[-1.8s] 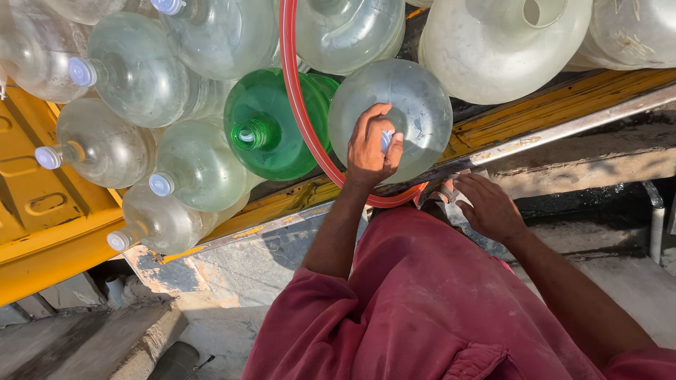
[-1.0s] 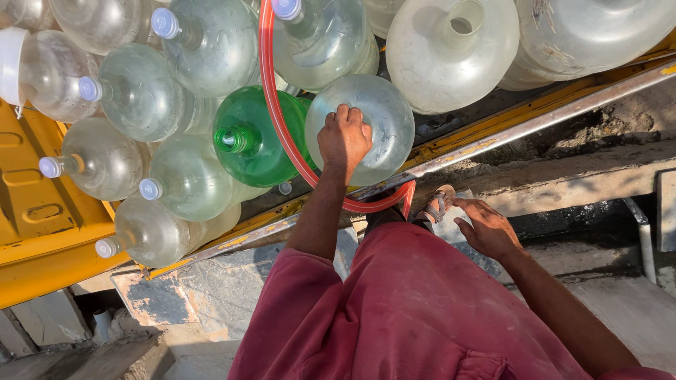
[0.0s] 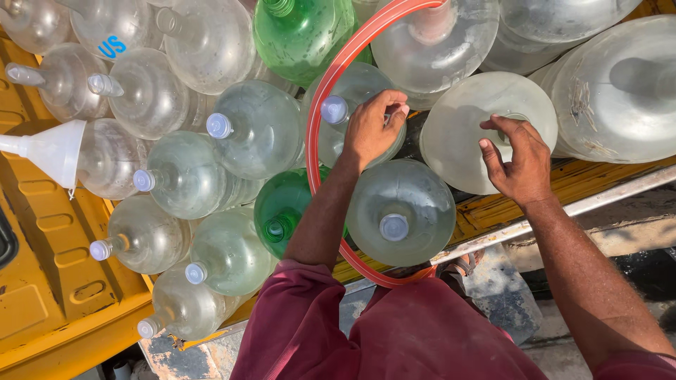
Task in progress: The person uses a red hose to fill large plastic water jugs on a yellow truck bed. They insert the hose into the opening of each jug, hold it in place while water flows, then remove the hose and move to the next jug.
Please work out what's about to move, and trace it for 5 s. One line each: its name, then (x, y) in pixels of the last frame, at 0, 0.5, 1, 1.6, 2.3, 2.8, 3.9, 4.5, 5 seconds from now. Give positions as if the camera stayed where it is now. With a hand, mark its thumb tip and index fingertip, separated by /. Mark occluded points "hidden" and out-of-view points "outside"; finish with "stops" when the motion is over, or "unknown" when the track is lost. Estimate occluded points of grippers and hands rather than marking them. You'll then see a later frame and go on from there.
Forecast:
red hose: (313, 135) (327, 64) (317, 34) (320, 42) (344, 26) (344, 21) stops
left hand: (404, 110)/(400, 99) outside outside outside outside outside outside outside outside
right hand: (482, 141)/(493, 118) (449, 101)/(464, 84) (451, 97)/(465, 82) (452, 98)/(466, 83) (429, 15)/outside outside (412, 15)/outside (418, 9)/outside (410, 17)/outside

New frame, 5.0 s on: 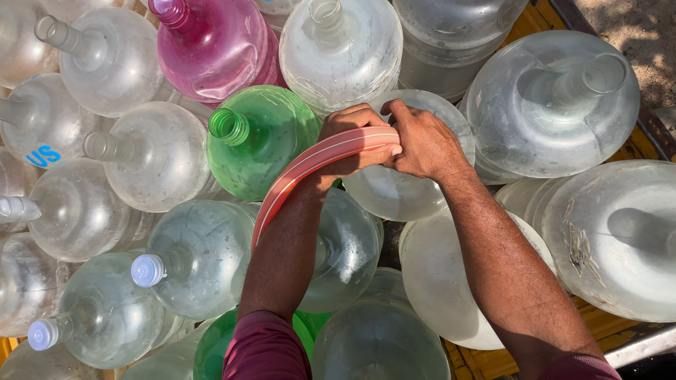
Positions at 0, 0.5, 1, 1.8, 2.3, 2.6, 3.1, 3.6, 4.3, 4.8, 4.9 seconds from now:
right hand: (383, 159)/(390, 117) (396, 150)/(390, 126) stops

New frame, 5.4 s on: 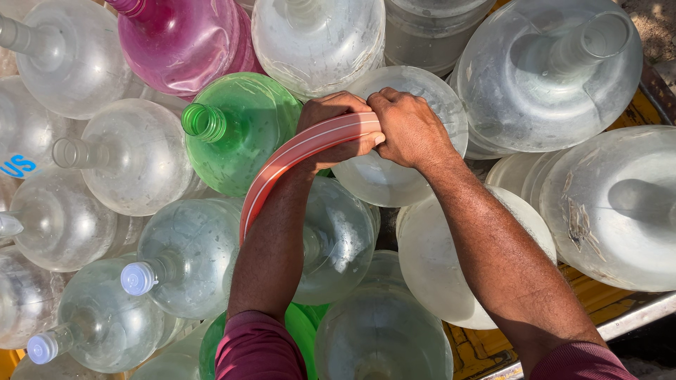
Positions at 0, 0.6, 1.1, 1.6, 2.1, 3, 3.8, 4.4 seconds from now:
right hand: (382, 140)/(374, 110) (382, 142)/(375, 110) (381, 140)/(374, 109) (379, 161)/(378, 106) (379, 162)/(383, 108) (381, 158)/(384, 111) stops

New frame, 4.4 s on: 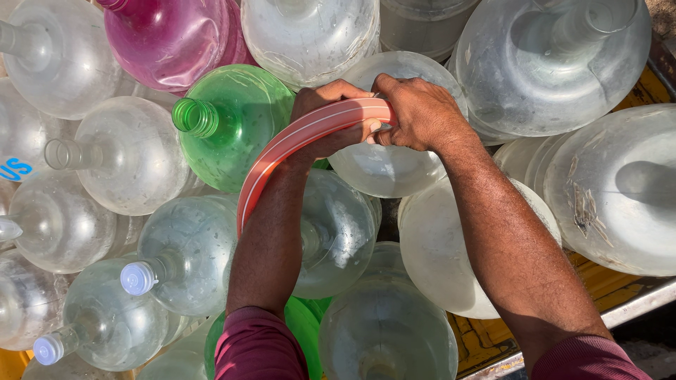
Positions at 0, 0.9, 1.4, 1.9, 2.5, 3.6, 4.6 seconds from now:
right hand: (379, 147)/(381, 100) (381, 146)/(383, 100) (381, 148)/(382, 101) (369, 160)/(381, 97) stops

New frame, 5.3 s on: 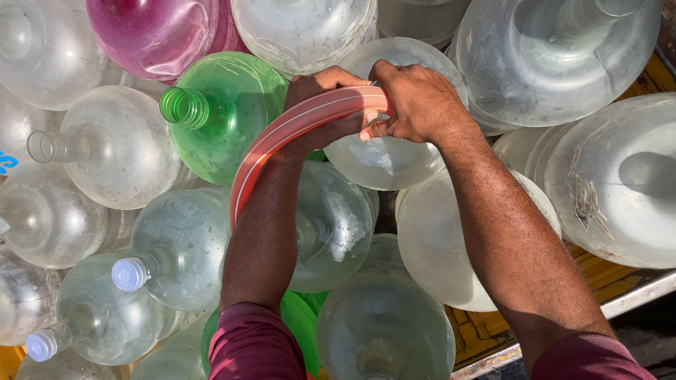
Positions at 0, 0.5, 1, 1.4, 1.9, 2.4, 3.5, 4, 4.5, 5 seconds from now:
right hand: (364, 149)/(379, 84) (364, 148)/(379, 83) (363, 148)/(378, 83) (365, 148)/(377, 84) (365, 147)/(378, 82) (364, 147)/(378, 79) (362, 147)/(378, 72) stops

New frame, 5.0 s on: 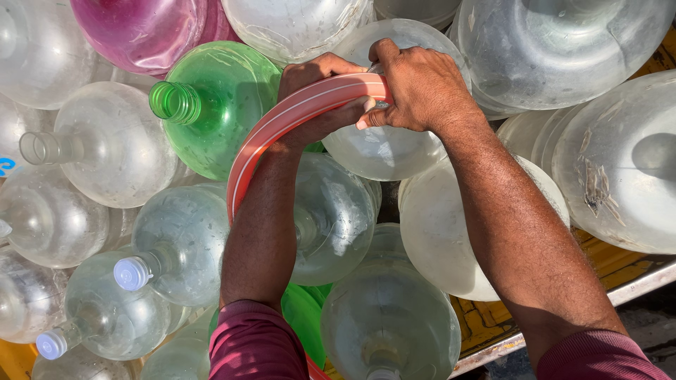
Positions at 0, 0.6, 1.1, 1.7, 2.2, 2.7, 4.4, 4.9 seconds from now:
red hose: (279, 116) (278, 117) (278, 116) (277, 115) (276, 115) (276, 117) (260, 126) (255, 132)
left hand: (370, 103)/(356, 76) (368, 101)/(356, 75) (368, 101)/(356, 73) (371, 104)/(356, 75) (369, 101)/(357, 76) (364, 99)/(357, 76) (374, 92)/(367, 74) (376, 94)/(372, 85)
right hand: (362, 137)/(381, 58) (363, 133)/(372, 64) (362, 134)/(370, 56) (362, 136)/(371, 49) (360, 137)/(370, 38) (364, 137)/(373, 32) (376, 109)/(384, 83) (379, 118)/(397, 86)

